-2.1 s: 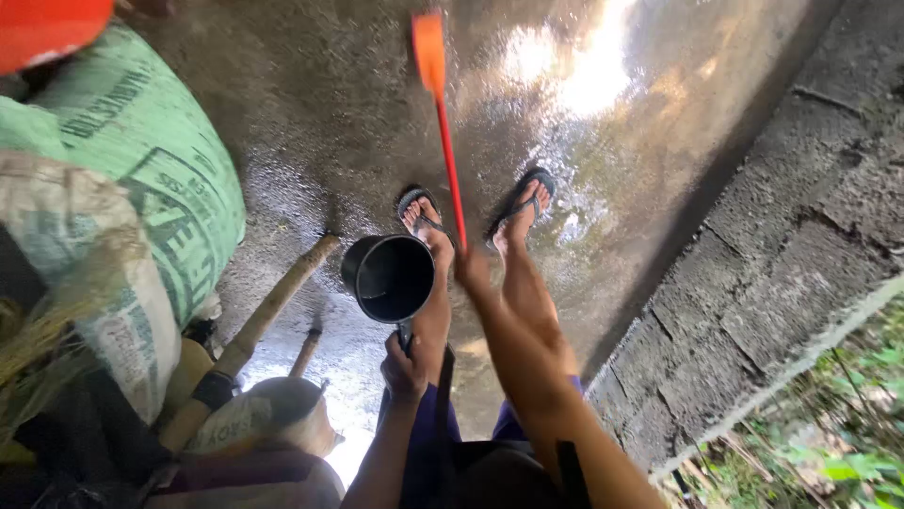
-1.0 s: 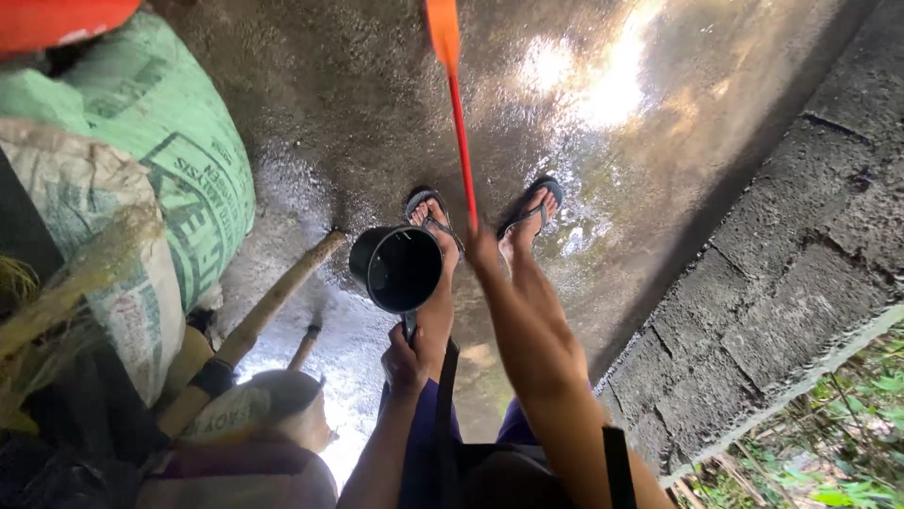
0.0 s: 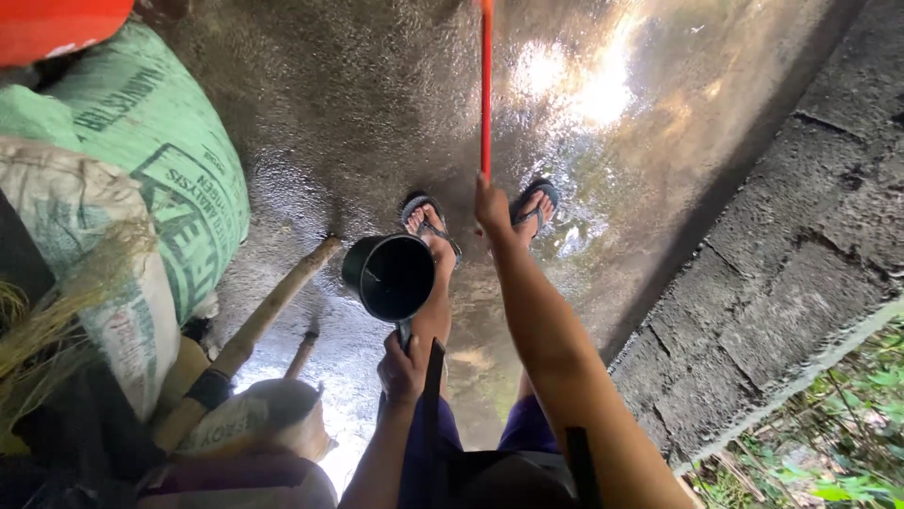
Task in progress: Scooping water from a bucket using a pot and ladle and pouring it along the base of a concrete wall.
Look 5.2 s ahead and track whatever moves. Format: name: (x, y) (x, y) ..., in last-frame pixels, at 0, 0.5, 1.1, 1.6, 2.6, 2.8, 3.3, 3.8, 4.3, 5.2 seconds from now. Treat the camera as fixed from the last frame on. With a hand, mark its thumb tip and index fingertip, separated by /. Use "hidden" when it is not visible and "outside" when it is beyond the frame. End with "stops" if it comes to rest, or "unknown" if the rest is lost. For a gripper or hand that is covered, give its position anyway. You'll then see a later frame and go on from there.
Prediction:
black plastic water dipper: (391, 277) (386, 263) (376, 264) (368, 282) (332, 266) (329, 271) (331, 270) (329, 267) (285, 204) (294, 264)
orange long-handled brush: (486, 68) (412, 128) (413, 75) (403, 120) (391, 164) (362, 50) (350, 64) (364, 122) (391, 171) (399, 137)
left hand: (417, 336)/(398, 328) (413, 323)/(395, 315) (412, 325)/(393, 318) (397, 338)/(374, 332) (365, 328)/(344, 320) (363, 331)/(346, 325) (364, 329)/(346, 323) (364, 326)/(345, 320) (333, 264)/(313, 256) (343, 327)/(329, 323)
right hand: (480, 177)/(479, 191) (435, 232)/(438, 232) (430, 184)/(438, 206) (430, 217)/(439, 237) (406, 261)/(411, 265) (377, 170)/(382, 181) (379, 186)/(381, 183) (395, 226)/(404, 232) (411, 266)/(415, 276) (426, 239)/(435, 261)

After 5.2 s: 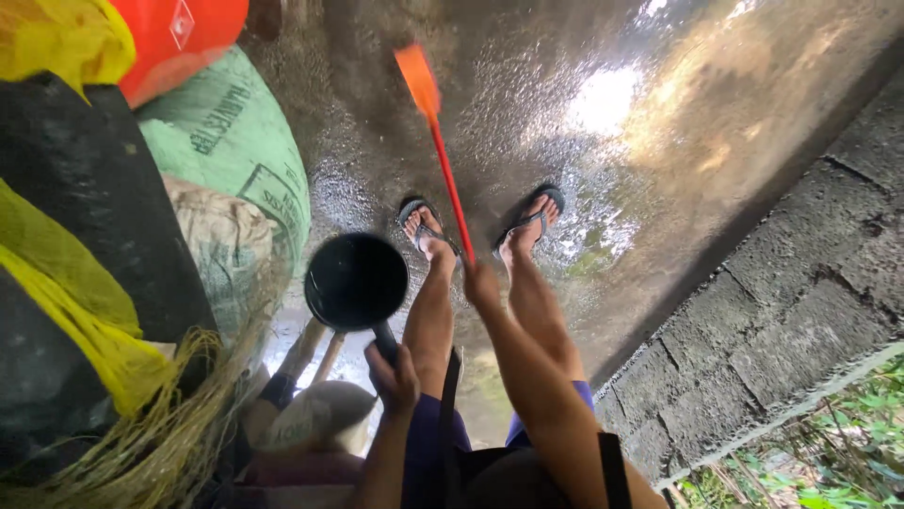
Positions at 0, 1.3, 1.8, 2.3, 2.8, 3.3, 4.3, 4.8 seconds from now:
black plastic water dipper: (356, 283) (394, 283) (399, 283) (401, 285) (405, 289) (407, 300) (399, 320) (401, 316)
orange long-handled brush: (444, 158) (468, 216) (481, 183) (487, 117) (465, 75) (458, 116) (420, 202) (450, 248)
left hand: (400, 344)/(385, 338) (424, 343)/(403, 335) (428, 344)/(408, 334) (429, 345)/(410, 335) (430, 349)/(410, 339) (439, 360)/(418, 348) (432, 370)/(414, 364) (433, 367)/(412, 361)
right hand: (463, 256)/(469, 276) (478, 294)/(478, 305) (482, 276)/(484, 285) (484, 233)/(488, 242) (473, 189)/(476, 203) (472, 218)/(473, 224) (448, 288)/(454, 289) (470, 320)/(471, 330)

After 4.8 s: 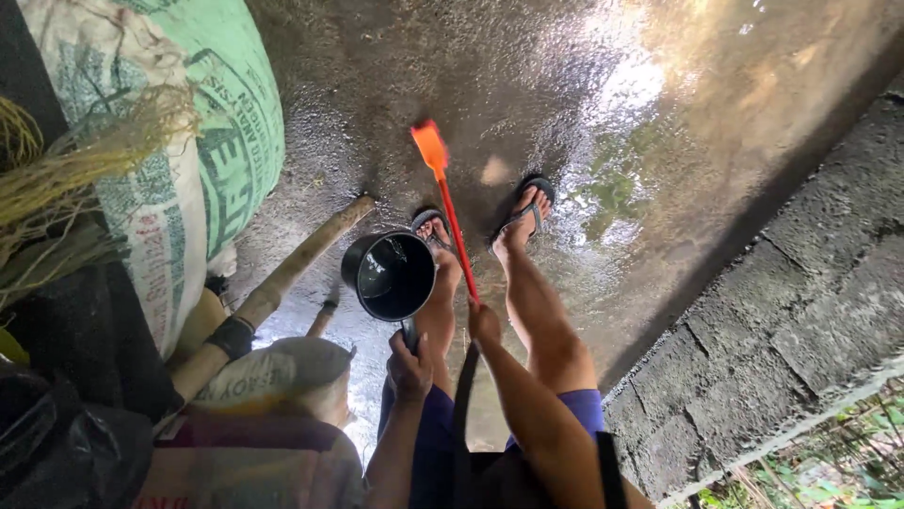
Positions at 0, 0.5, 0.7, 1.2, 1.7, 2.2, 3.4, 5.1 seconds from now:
black plastic water dipper: (390, 277) (372, 246) (355, 217) (354, 171) (341, 209) (362, 288) (380, 296) (373, 294)
orange long-handled brush: (451, 215) (458, 219) (444, 169) (437, 168) (476, 188) (454, 213) (388, 167) (403, 167)
left hand: (426, 336)/(402, 329) (418, 303)/(397, 298) (405, 281)/(383, 277) (397, 246)/(378, 234) (390, 286)/(373, 277) (409, 350)/(391, 343) (426, 351)/(404, 342) (421, 348)/(400, 343)
right hand: (471, 295)/(472, 308) (467, 300)/(471, 318) (449, 266)/(446, 269) (446, 266)/(445, 260) (474, 274)/(475, 284) (466, 303)/(468, 302) (431, 256)/(435, 254) (439, 267)/(445, 265)

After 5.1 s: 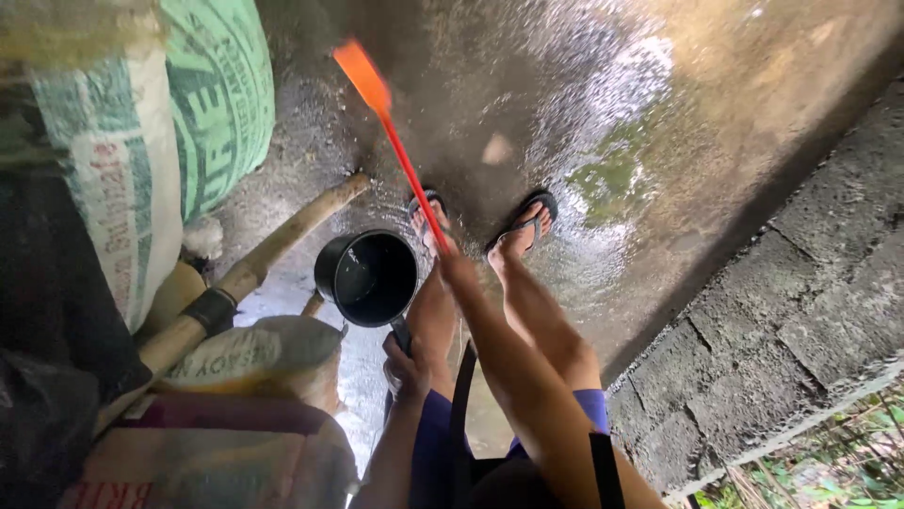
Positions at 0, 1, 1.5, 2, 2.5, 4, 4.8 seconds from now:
black plastic water dipper: (367, 279) (387, 262) (399, 224) (410, 182) (432, 93) (414, 216) (440, 204)
orange long-handled brush: (400, 150) (452, 120) (469, 124) (481, 136) (476, 158) (491, 166) (544, 56)
left hand: (417, 336)/(395, 330) (425, 329)/(404, 319) (432, 300)/(411, 285) (435, 266)/(416, 248) (438, 197)/(427, 176) (440, 301)/(422, 280) (460, 289)/(445, 266)
right hand: (437, 255)/(442, 253) (463, 239)/(467, 244) (460, 225)/(460, 244) (467, 232)/(464, 242) (469, 252)/(466, 265) (478, 244)/(476, 244) (516, 194)/(517, 209)

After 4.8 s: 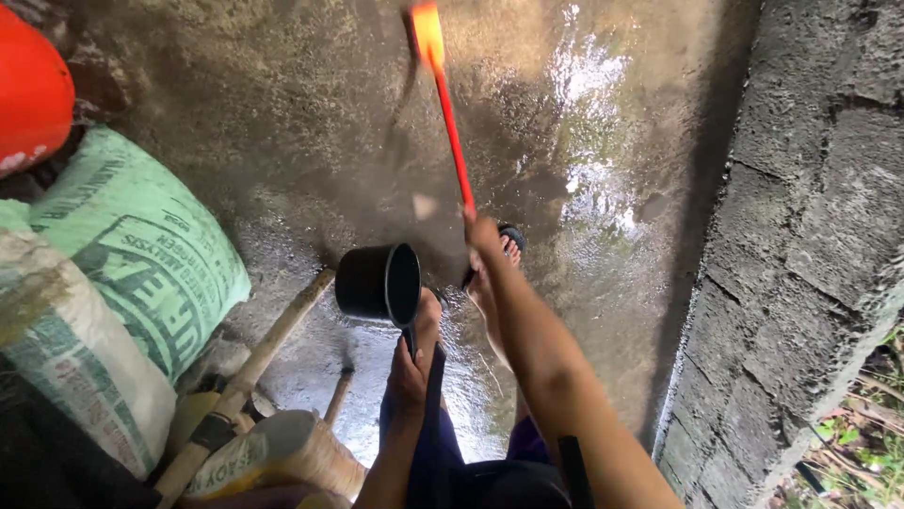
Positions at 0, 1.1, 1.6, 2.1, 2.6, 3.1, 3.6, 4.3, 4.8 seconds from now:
black plastic water dipper: (379, 284) (387, 275) (384, 273) (388, 268) (401, 264) (386, 290) (432, 261) (429, 250) (427, 253)
orange long-handled brush: (448, 113) (462, 89) (524, 241) (514, 162) (516, 74) (535, 153) (560, 232) (567, 181) (578, 196)
left hand: (421, 349)/(402, 333) (421, 346)/(404, 329) (417, 346)/(401, 326) (420, 343)/(404, 322) (433, 339)/(416, 320) (441, 365)/(417, 348) (460, 332)/(442, 313) (455, 324)/(438, 308) (450, 327)/(434, 315)
right hand: (473, 235)/(484, 245) (484, 183)/(492, 181) (553, 329)/(549, 297) (540, 271)/(541, 245) (547, 201)/(544, 162) (559, 247)/(564, 236) (579, 305)/(580, 312) (588, 270)/(595, 254) (607, 283)/(607, 264)

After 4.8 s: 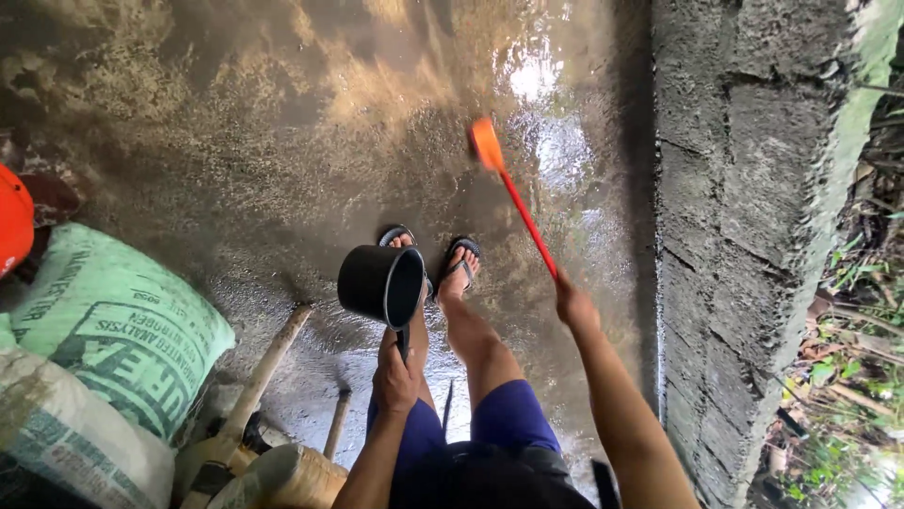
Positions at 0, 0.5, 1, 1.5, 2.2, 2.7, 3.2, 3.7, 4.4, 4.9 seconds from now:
black plastic water dipper: (383, 286) (385, 285) (388, 271) (386, 260) (388, 268) (405, 266) (427, 267) (448, 281) (452, 241) (440, 235)
orange long-handled brush: (518, 204) (433, 110) (441, 150) (481, 164) (500, 129) (529, 179) (572, 238) (559, 216) (561, 223) (519, 81)
left hand: (413, 349)/(399, 340) (413, 349)/(397, 340) (408, 338)/(398, 323) (407, 329)/(393, 322) (411, 340)/(395, 325) (426, 336)/(411, 313) (461, 335)/(444, 322) (485, 349)/(465, 335) (481, 314)/(466, 303) (475, 306)/(454, 283)
right hand: (557, 280)/(555, 262) (487, 219)/(489, 198) (493, 252)/(493, 231) (515, 249)/(515, 230) (529, 233)/(530, 218) (554, 267)/(554, 250) (601, 300)/(602, 284) (594, 286)/(598, 294) (590, 291)/(593, 296) (560, 194)/(562, 193)

